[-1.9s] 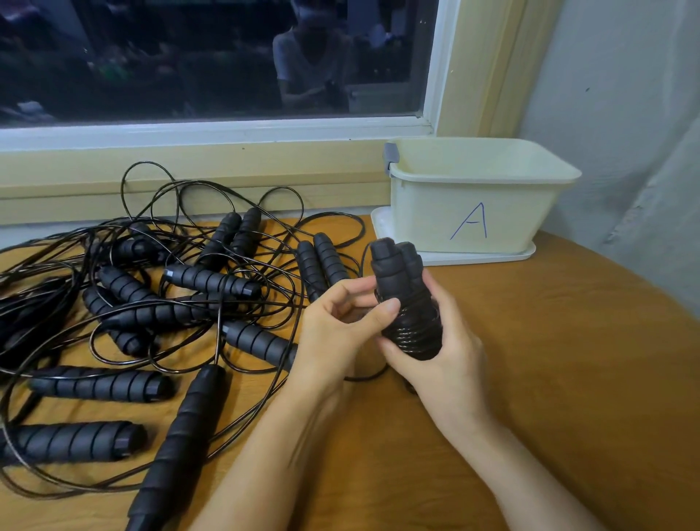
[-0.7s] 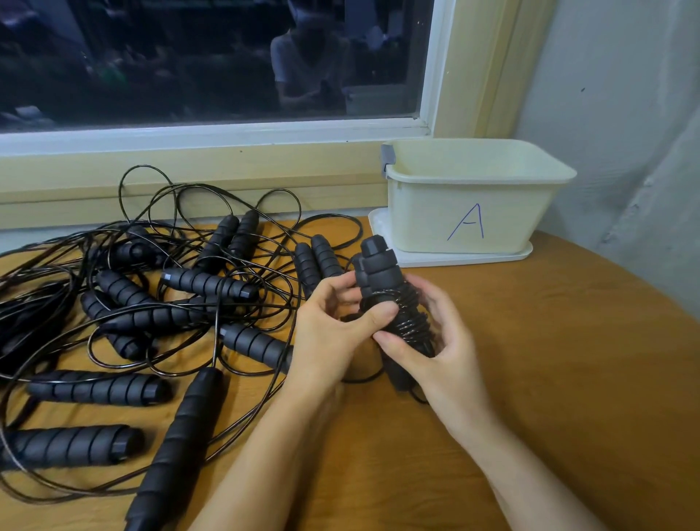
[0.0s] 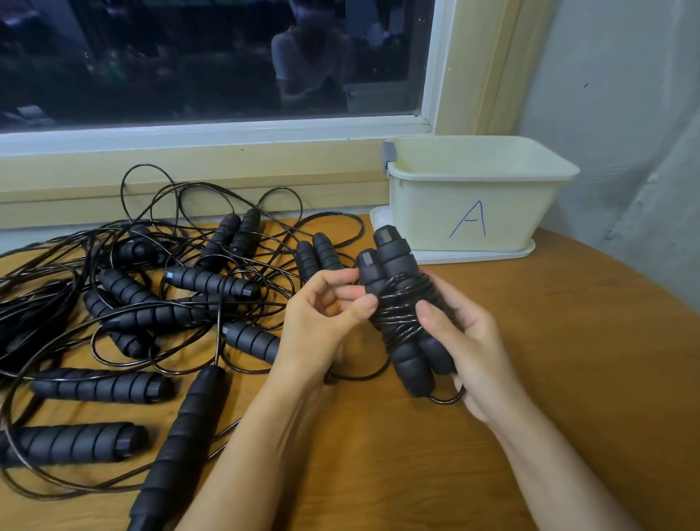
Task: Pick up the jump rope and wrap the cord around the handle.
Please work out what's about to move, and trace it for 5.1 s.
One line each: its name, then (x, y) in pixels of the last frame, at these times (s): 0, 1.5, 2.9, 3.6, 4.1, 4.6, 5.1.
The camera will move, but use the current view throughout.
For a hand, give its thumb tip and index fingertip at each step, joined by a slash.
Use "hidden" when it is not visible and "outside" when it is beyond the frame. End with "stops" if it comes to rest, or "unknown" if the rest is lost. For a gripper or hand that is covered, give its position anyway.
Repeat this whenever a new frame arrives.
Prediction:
black jump rope with foam handles: (406, 310) (397, 310) (421, 299) (404, 310) (398, 313) (394, 311) (394, 317)
left hand: (374, 305)/(361, 277) (386, 299)/(366, 276) (390, 304)/(392, 281) (374, 297)/(385, 279) (367, 298)/(363, 297) (372, 297)/(356, 284) (390, 294)/(361, 294)
right hand: (410, 302)/(398, 272) (368, 355)/(411, 256) (397, 321)/(428, 256) (388, 330)/(404, 262) (399, 325)/(397, 268) (411, 307)/(407, 263) (357, 355)/(415, 262)

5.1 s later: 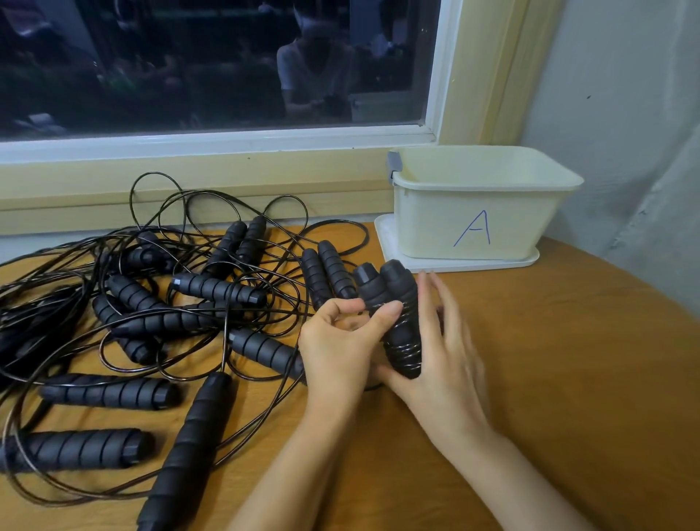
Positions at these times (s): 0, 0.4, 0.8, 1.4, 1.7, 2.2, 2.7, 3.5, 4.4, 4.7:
black jump rope with foam handles: (400, 325) (419, 317) (413, 317) (403, 319) (406, 327) (420, 321) (430, 323) (391, 333) (420, 349) (423, 348)
left hand: (397, 303)/(368, 302) (397, 313)/(388, 298) (382, 305)/(373, 293) (371, 301)/(376, 280) (375, 307)/(382, 289) (390, 302)/(386, 270) (421, 335)/(390, 336) (365, 293)/(371, 300) (404, 312)/(411, 324) (409, 308)/(410, 324)
right hand: (363, 363)/(422, 271) (387, 341)/(428, 275) (396, 346)/(415, 280) (395, 334)/(401, 277) (379, 350)/(400, 278) (422, 317)/(434, 265) (428, 313)/(438, 268) (402, 325)/(402, 275) (444, 281)/(404, 296) (452, 270)/(420, 266)

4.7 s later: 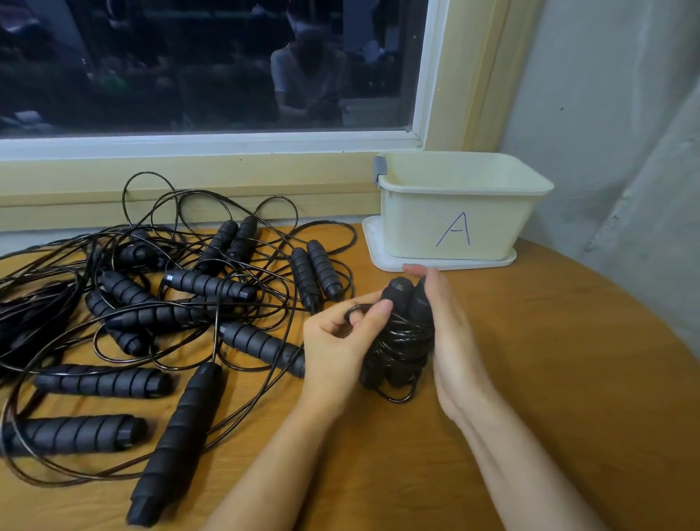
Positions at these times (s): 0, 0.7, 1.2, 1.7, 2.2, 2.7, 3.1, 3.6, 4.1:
black jump rope with foam handles: (399, 336) (365, 331) (371, 330) (368, 331) (420, 314) (387, 324) (373, 334) (368, 343) (392, 327)
left hand: (388, 300)/(389, 314) (335, 279)/(329, 303) (338, 285)/(354, 287) (349, 299)/(363, 293) (381, 298)/(386, 323) (344, 283)/(357, 269) (356, 304)/(352, 275) (355, 298)/(352, 274) (368, 290)/(363, 317)
right hand: (425, 264)/(399, 261) (354, 365)/(365, 284) (354, 353)/(377, 279) (351, 344)/(375, 284) (389, 322)/(430, 267) (358, 348)/(388, 293) (348, 365)/(370, 300) (339, 362)/(363, 290) (366, 339)/(394, 274)

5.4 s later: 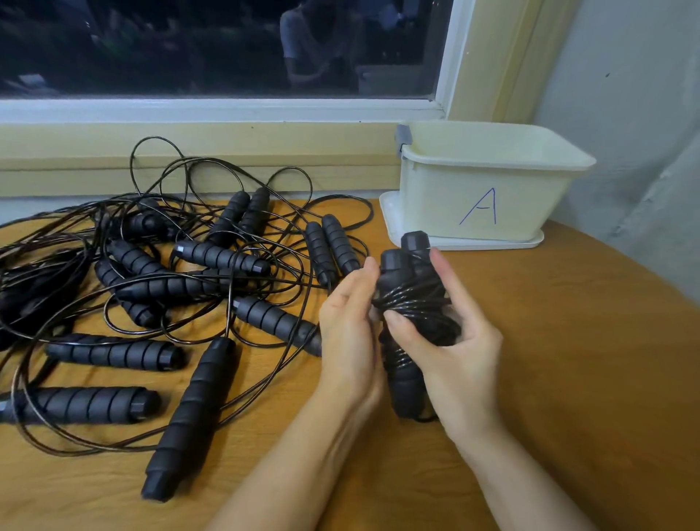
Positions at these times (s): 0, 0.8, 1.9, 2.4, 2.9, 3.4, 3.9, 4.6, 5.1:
black jump rope with foam handles: (412, 317) (406, 318) (372, 327) (395, 305) (400, 296) (539, 262) (553, 271) stops
black jump rope with foam handles: (199, 402) (199, 402) (199, 402) (199, 402) (199, 402) (199, 402) (199, 402) (217, 358) (216, 322)
left hand: (373, 261)/(399, 270) (386, 268)/(365, 255) (332, 240)/(371, 236) (355, 257)/(381, 257) (358, 270)/(359, 248) (364, 295)/(357, 271) (341, 295)/(336, 271) (215, 355)/(191, 326) (241, 300)/(233, 301)
right hand: (387, 318)/(435, 245) (374, 330)/(406, 262) (364, 347)/(363, 318) (388, 319)/(392, 292) (379, 342)/(427, 257) (515, 279)/(568, 247) (456, 274)/(488, 232) (283, 364)/(306, 312) (249, 369)/(266, 305)

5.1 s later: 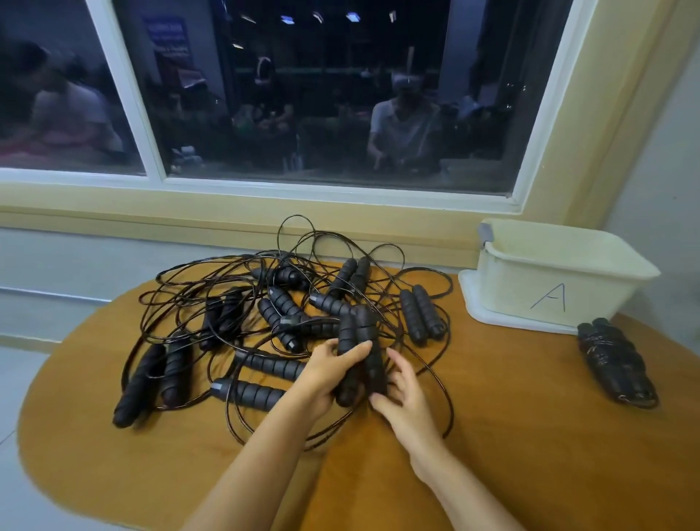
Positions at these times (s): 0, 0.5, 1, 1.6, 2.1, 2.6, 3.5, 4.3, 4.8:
black jump rope with foam handles: (360, 355) (367, 313) (427, 312) (393, 418) (416, 471) (404, 431) (409, 440) (408, 376) (410, 387)
left hand: (371, 343)/(358, 342) (375, 299)/(356, 289) (398, 301)/(405, 318) (399, 442)/(404, 405) (417, 502)/(415, 429) (403, 433)/(411, 387) (402, 467)/(408, 410) (404, 391)/(402, 348) (408, 405)/(411, 374)
right hand: (370, 392)/(384, 349) (446, 368)/(442, 350) (440, 318)/(457, 286) (422, 403)/(402, 351) (462, 451)/(445, 427) (470, 450)/(476, 444) (490, 419)/(489, 410) (522, 412)/(522, 403) (487, 447)/(500, 453)

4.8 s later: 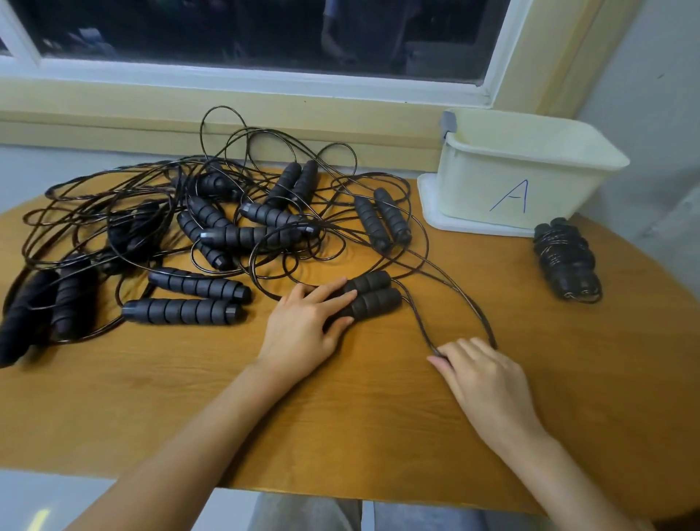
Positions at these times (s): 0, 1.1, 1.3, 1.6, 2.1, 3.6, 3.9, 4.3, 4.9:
black jump rope with foam handles: (350, 300) (345, 309) (345, 309) (353, 307) (355, 307) (348, 246) (357, 253) (365, 258) (318, 223)
left hand: (350, 318)/(355, 287) (349, 326)/(360, 286) (348, 324)/(358, 281) (349, 329)/(353, 283) (353, 326)/(344, 274) (349, 266)/(321, 213) (353, 288)/(342, 233) (371, 301)/(359, 245) (322, 252)/(307, 194)
right hand: (431, 353)/(443, 358) (335, 383)/(342, 382) (377, 376)/(384, 370) (423, 351)/(420, 345) (427, 356)/(425, 350) (378, 307)/(364, 323) (366, 310)/(357, 320) (358, 295)/(349, 289) (422, 328)/(421, 349)

